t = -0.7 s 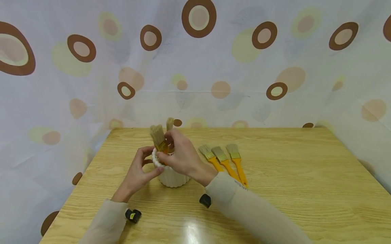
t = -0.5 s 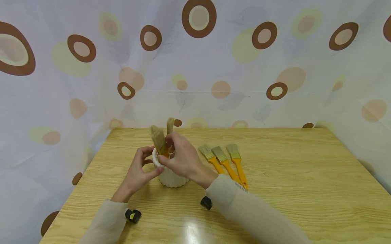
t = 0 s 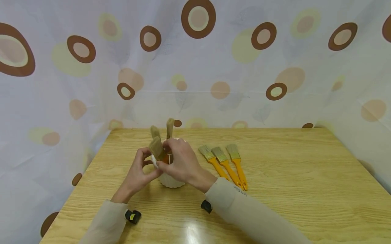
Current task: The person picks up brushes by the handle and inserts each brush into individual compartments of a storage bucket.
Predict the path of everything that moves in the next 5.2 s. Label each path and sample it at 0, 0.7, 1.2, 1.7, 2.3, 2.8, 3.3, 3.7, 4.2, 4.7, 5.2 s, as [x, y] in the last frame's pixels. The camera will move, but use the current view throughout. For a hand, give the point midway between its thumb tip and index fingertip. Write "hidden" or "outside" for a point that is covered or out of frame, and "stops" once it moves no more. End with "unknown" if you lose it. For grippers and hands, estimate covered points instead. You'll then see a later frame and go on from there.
right hand: [165, 153] [166, 153] [173, 149] [189, 146] [206, 143] [220, 141] [230, 140] [235, 139] [239, 141] [239, 145] [239, 149]

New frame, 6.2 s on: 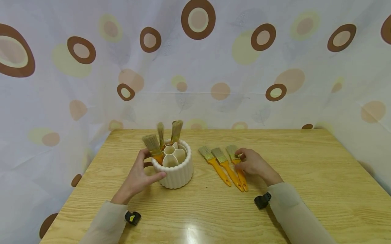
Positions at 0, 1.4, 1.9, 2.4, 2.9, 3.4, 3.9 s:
orange-handled paintbrush: [237, 163] [242, 161] [243, 161] [243, 161] [243, 161] [242, 160] [243, 156]

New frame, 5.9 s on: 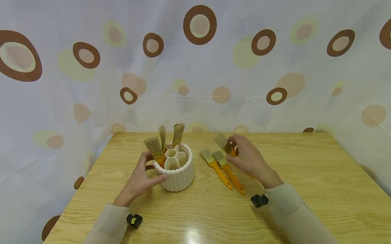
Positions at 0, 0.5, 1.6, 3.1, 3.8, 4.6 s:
orange-handled paintbrush: [232, 151] [225, 149] [210, 143] [176, 135] [170, 143] [169, 152]
right hand: [230, 148] [223, 145] [209, 139] [178, 132] [173, 139] [172, 148]

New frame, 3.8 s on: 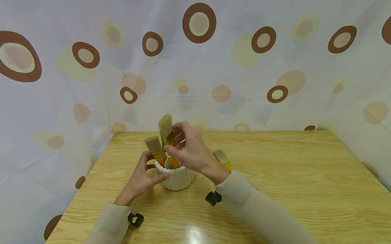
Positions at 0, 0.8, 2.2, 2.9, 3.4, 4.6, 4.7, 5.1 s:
orange-handled paintbrush: [170, 142] [168, 151] [165, 161] [162, 157] stops
right hand: [173, 138] [172, 147] [174, 155] [190, 149] [202, 147] [220, 146] [221, 146] [226, 146]

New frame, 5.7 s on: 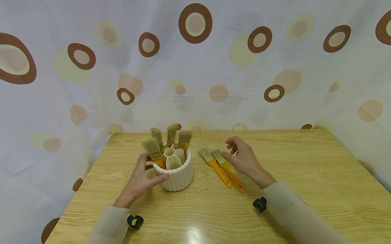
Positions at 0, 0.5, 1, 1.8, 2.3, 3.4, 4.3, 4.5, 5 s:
right hand: [226, 147] [228, 150] [227, 153] [225, 159] [226, 160] [229, 162] stops

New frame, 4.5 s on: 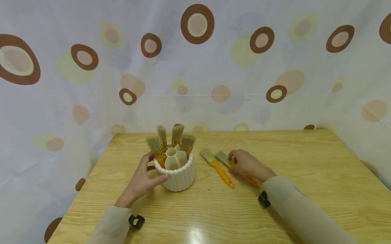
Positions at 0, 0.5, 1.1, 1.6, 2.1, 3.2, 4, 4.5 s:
orange-handled paintbrush: [233, 166] [232, 165] [232, 164] [231, 162] [231, 158] [228, 155] [223, 150] [218, 150]
right hand: [232, 162] [231, 161] [232, 161] [231, 158] [229, 156] [226, 151] [221, 146] [217, 146]

